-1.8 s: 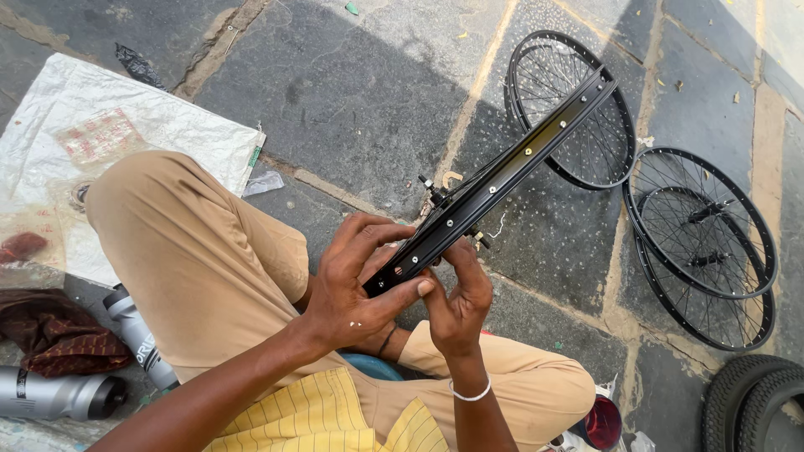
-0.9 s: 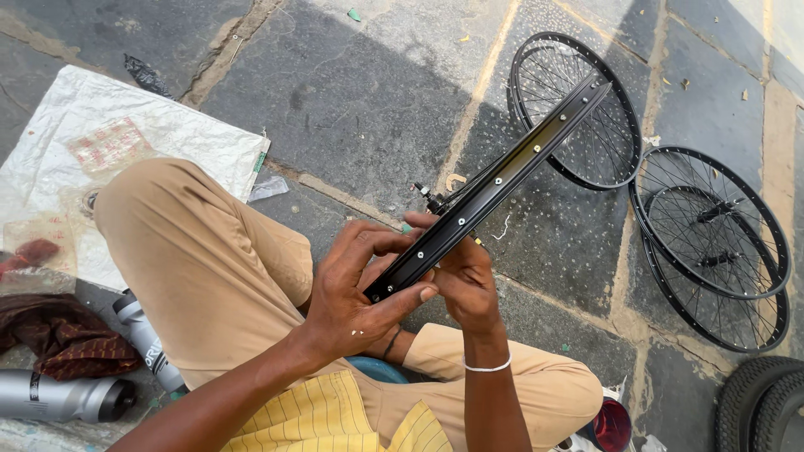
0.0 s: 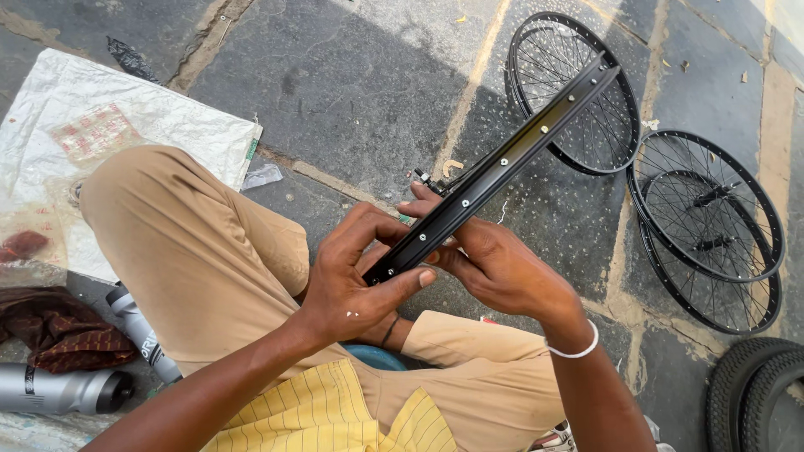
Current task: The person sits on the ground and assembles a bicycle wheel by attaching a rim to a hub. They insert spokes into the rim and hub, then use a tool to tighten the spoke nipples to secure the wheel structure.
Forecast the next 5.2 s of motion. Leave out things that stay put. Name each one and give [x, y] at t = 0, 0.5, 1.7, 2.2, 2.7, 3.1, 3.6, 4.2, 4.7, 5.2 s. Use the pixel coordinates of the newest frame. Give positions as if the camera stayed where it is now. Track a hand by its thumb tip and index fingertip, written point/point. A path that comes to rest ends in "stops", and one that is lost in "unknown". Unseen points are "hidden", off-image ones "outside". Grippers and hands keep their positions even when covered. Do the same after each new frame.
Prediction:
black spoked bicycle wheel: [490, 175] [502, 185] [499, 175] [510, 172] [494, 195] [496, 198] [494, 183] [486, 181] [491, 187] [499, 170]
left hand: [428, 277]/[413, 241] [443, 289]/[429, 221] [427, 275]/[430, 206] [468, 249]/[470, 190] [432, 293]/[418, 231] [430, 288]/[423, 223] [427, 281]/[421, 223] [423, 279]/[415, 217] [429, 278]/[408, 219] [463, 248]/[439, 205]
right hand: [442, 254]/[424, 212] [421, 262]/[455, 233] [426, 275]/[442, 243] [467, 273]/[489, 257] [438, 279]/[432, 227] [414, 261]/[442, 253] [426, 246]/[441, 224] [440, 252]/[431, 217] [411, 246]/[442, 234] [407, 257]/[429, 242]

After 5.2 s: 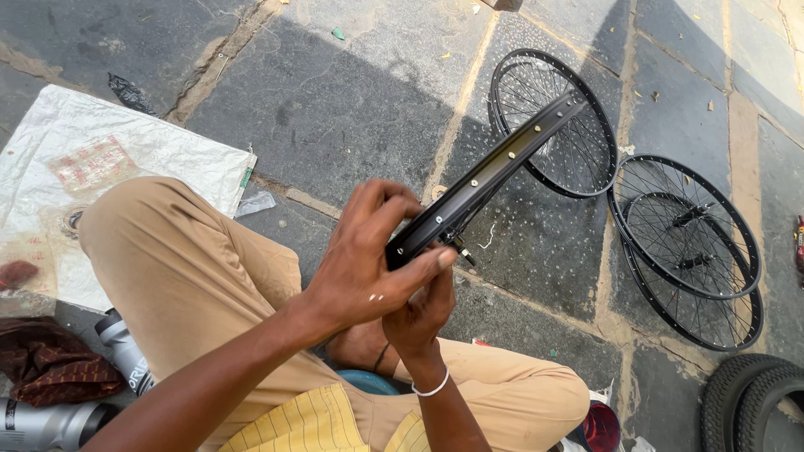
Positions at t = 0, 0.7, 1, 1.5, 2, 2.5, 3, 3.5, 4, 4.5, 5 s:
black spoked bicycle wheel: [480, 177] [461, 185] [465, 201] [466, 203] [468, 203] [474, 209] [475, 207] [490, 190] [473, 194] stops
left hand: [447, 255]/[423, 213] [387, 301]/[363, 252] [394, 317]/[377, 267] [396, 311]/[391, 254] [397, 301]/[376, 253] [398, 316]/[387, 263] [399, 303]/[382, 251] [457, 252]/[449, 200] [408, 298]/[391, 246] [409, 293]/[394, 233] [415, 297]/[404, 244]
right hand: [395, 265]/[417, 249] [394, 294]/[395, 243] [385, 285]/[392, 254] [394, 284]/[408, 265] [379, 286]/[401, 272] [408, 294]/[401, 254] [384, 293]/[407, 271] [424, 300]/[445, 281] [412, 287]/[414, 238] [389, 282]/[415, 260] [407, 269]/[421, 245]

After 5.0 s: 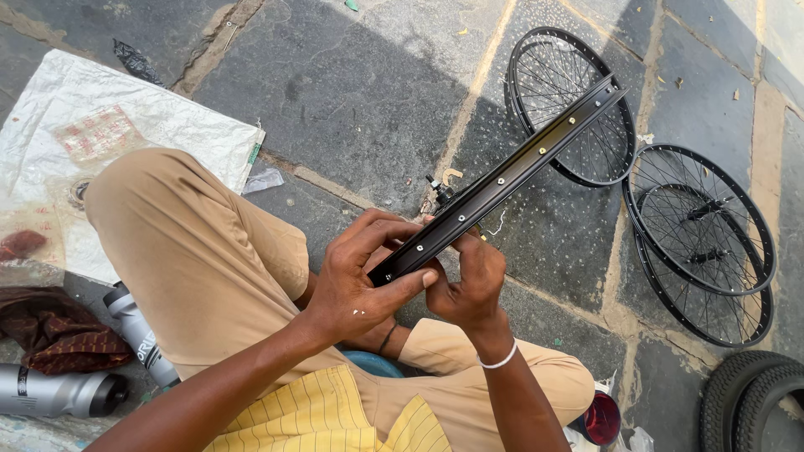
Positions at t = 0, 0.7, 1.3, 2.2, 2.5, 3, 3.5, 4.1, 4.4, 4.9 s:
black spoked bicycle wheel: [495, 183] [490, 184] [486, 177] [484, 178] [485, 181] [478, 183] stops
left hand: [431, 280]/[421, 227] [425, 286]/[419, 225] [421, 277]/[410, 217] [421, 274]/[409, 228] [423, 279]/[407, 241] [418, 277]/[405, 233] [423, 277]/[408, 233] [418, 274]/[403, 227] [420, 279]/[404, 232] [423, 282]/[419, 220]
right hand: [422, 253]/[438, 229] [425, 263]/[431, 222] [423, 254]/[423, 227] [427, 266]/[438, 224] [425, 275]/[415, 223] [406, 249]/[421, 226] [437, 241]/[431, 229] [415, 270]/[426, 217] [407, 263]/[415, 221] [404, 268]/[431, 242]

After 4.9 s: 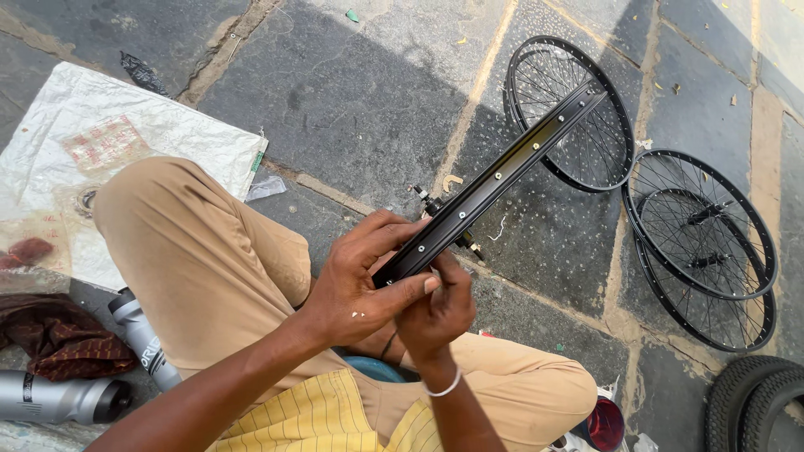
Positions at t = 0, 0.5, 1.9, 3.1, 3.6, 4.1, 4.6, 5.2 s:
black spoked bicycle wheel: [485, 186] [495, 198] [500, 189] [483, 200] [481, 204] [488, 198] [490, 201] [497, 193]
left hand: [433, 284]/[429, 223] [444, 287]/[424, 236] [460, 266]/[449, 216] [413, 314]/[403, 261] [413, 297]/[403, 249] [430, 285]/[417, 232] [433, 288]/[409, 230] [445, 273]/[443, 221]
right hand: [412, 270]/[439, 245] [418, 253]/[438, 228] [446, 261]/[436, 249] [405, 291]/[411, 260] [404, 282]/[412, 259] [428, 262]/[438, 223] [411, 257]/[441, 246] [443, 269]/[474, 254]

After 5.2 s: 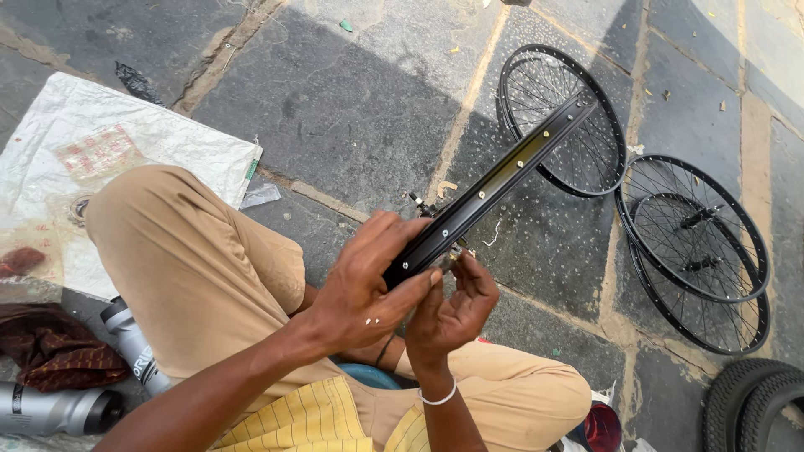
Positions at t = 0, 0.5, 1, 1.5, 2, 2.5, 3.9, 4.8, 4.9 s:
black spoked bicycle wheel: [480, 195] [471, 205] [469, 204] [481, 200] [506, 224] [465, 272] [454, 242] [445, 238] [444, 236]
round metal spoke wrench: [455, 254] hidden hidden hidden [511, 256] [507, 258] [522, 245] [513, 240] [511, 238]
left hand: [432, 274]/[429, 224] [414, 306]/[405, 254] [411, 300]/[402, 245] [428, 290]/[424, 233] [493, 288]/[486, 243] [434, 233]/[419, 233] [416, 210]/[406, 230] [409, 206]/[398, 227] [409, 204]/[400, 222]
right hand: [431, 271]/[461, 255] [422, 285]/[414, 235] [408, 257]/[423, 237] [428, 272]/[436, 251] [532, 251]/[522, 256] [523, 261]/[513, 259] [540, 251]/[524, 248] [531, 244]/[516, 243] [530, 242]/[516, 241]

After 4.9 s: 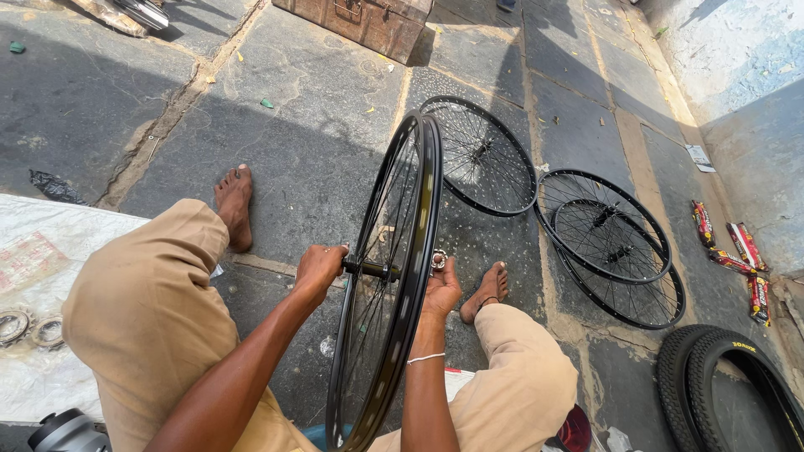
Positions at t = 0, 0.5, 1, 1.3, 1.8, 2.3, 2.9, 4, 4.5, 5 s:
round metal spoke wrench: [437, 260] [435, 262] [424, 257] [425, 259] [429, 252] [430, 250] [432, 248] [432, 248] [429, 249] [418, 249]
left hand: [344, 253]/[340, 270] [344, 251]/[336, 271] [338, 255]/[329, 274] [340, 250]/[328, 277] [341, 239]/[344, 266] [339, 236]/[338, 269] [338, 233]/[332, 268] [335, 235]/[330, 269] [334, 236]/[335, 269] [335, 247]/[338, 258]
right hand: [453, 259]/[441, 262] [448, 260]/[436, 260] [439, 253]/[427, 256] [440, 252]/[427, 258] [444, 248]/[432, 252] [443, 245]/[429, 244] [447, 245]/[434, 249] [442, 245]/[425, 244] [442, 247]/[430, 249] [433, 246]/[420, 251]

